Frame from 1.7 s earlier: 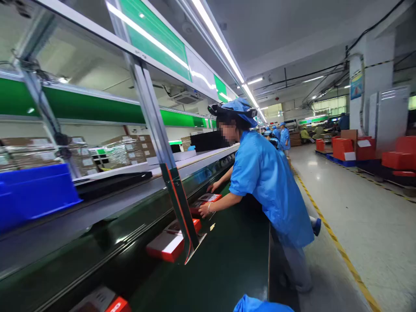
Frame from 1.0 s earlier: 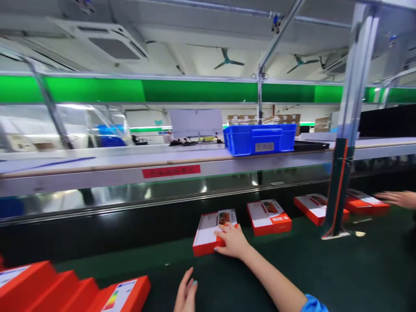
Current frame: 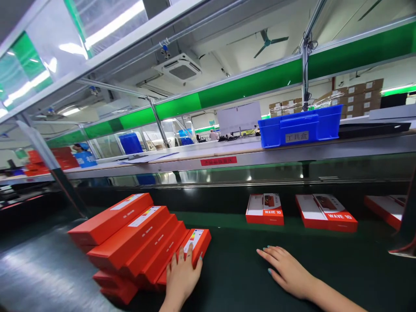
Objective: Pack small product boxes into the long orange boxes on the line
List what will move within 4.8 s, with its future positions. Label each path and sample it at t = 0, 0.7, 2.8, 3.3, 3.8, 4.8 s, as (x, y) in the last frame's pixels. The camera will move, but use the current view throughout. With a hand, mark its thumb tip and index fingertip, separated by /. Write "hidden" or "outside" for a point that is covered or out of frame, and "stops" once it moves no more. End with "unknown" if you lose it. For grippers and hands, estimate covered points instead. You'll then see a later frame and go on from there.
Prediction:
orange WAVE 10 phone box with lid: (188, 254) (200, 258) (265, 256) (264, 255) (250, 245) (264, 210)
left hand: (196, 258)/(188, 246) (208, 246)/(196, 245) (246, 247)/(246, 237) (232, 247)/(231, 236) (228, 242)/(229, 232) unknown
right hand: (272, 272)/(258, 252) (278, 280)/(261, 259) (264, 243)/(268, 224) (281, 246)/(283, 228) (246, 281)/(244, 251) (249, 259)/(242, 249)

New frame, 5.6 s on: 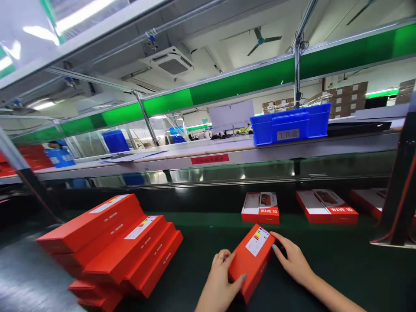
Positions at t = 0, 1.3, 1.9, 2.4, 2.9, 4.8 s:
orange WAVE 10 phone box with lid: (251, 258) (248, 273) (246, 260) (260, 244) (256, 242) (247, 246)
left hand: (241, 278)/(236, 255) (247, 264)/(241, 241) (245, 278)/(232, 246) (255, 262)/(247, 237) (249, 257)/(244, 238) unknown
right hand: (275, 247)/(271, 234) (264, 250)/(271, 238) (254, 263)/(249, 234) (263, 276)/(245, 244) (261, 258)/(252, 224) (252, 246)/(255, 222)

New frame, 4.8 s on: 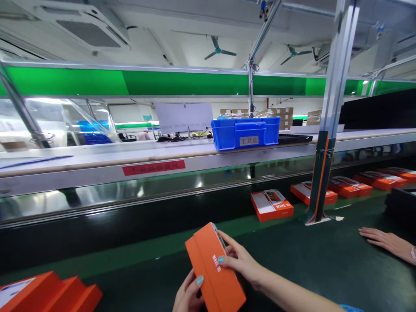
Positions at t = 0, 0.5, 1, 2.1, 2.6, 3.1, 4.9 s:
orange WAVE 10 phone box with lid: (214, 270) (223, 266) (208, 248) (242, 214) stops
orange WAVE 10 phone box with lid: (26, 293) (26, 293) (26, 293) outside (239, 256) (227, 263) (228, 265)
right hand: (218, 264)/(218, 234) (240, 240)/(242, 222) (217, 273)/(214, 250) (199, 303)/(192, 274) (239, 251)/(235, 230) unknown

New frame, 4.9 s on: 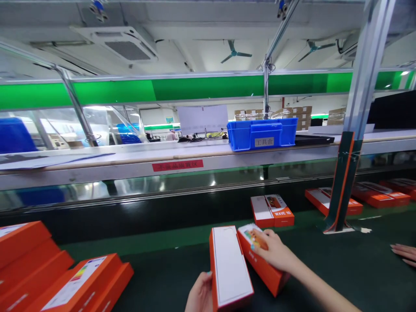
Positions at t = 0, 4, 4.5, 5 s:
orange WAVE 10 phone box with lid: (242, 263) (264, 214) stops
orange WAVE 10 phone box with lid: (78, 284) (228, 255) (225, 258) (222, 261)
left hand: (209, 269)/(222, 268) (223, 295)/(224, 261) unknown
right hand: (255, 245)/(255, 226) (234, 264)/(240, 234) unknown

